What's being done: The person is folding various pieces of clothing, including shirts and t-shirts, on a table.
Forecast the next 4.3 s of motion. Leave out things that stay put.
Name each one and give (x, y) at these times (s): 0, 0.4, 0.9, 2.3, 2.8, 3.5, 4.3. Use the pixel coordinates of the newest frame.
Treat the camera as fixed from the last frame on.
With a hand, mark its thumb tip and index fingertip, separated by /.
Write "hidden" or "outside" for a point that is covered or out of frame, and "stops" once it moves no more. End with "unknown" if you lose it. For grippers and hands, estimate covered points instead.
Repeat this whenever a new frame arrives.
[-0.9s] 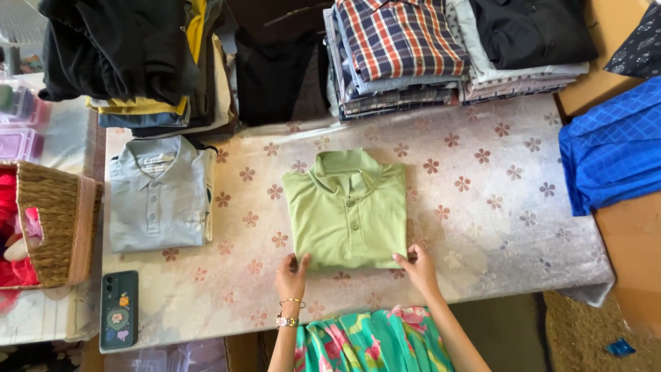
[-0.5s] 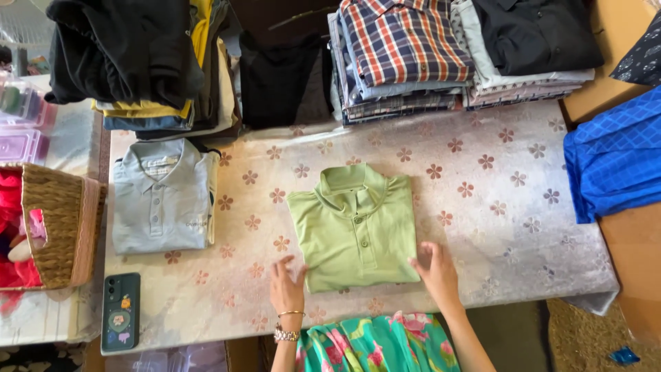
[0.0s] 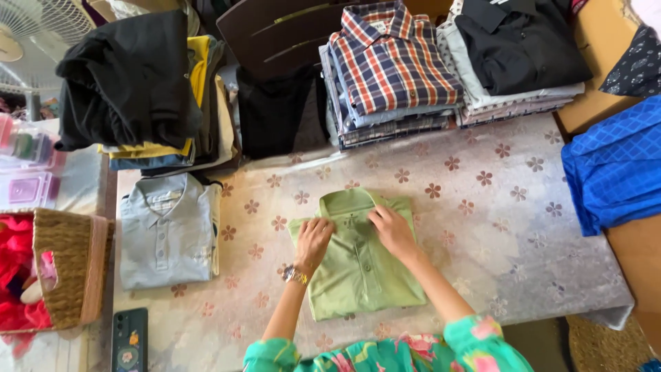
left hand: (327, 234)/(333, 227) (333, 213)/(325, 215) (323, 200)/(322, 203) (379, 234)/(370, 213) (354, 228)/(354, 223) (378, 228)/(368, 222) (320, 202)/(332, 202)
right hand: (381, 228)/(370, 218) (377, 207)/(389, 202) (380, 195)/(383, 195) (392, 210)/(393, 198) (394, 208)/(395, 202) (392, 206)/(385, 194) (338, 242)/(351, 227)

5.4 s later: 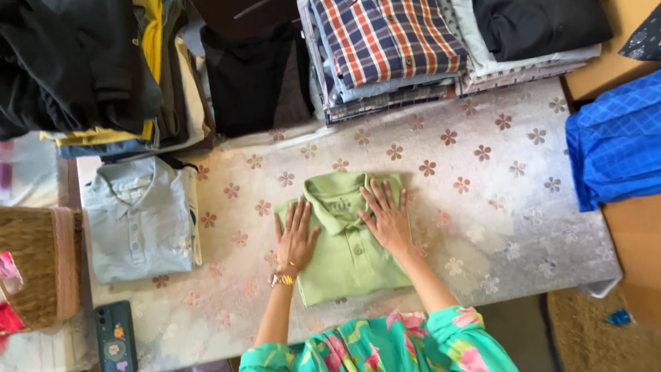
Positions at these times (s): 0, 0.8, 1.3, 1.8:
light green polo shirt: (347, 240) (352, 237) (364, 239) (371, 232)
left hand: (321, 228)/(310, 204) (360, 290)/(350, 263) (322, 257)/(310, 256) (335, 254)/(316, 226)
right hand: (361, 216)/(364, 188) (410, 257)/(419, 241) (393, 236)/(401, 228) (398, 215)/(401, 199)

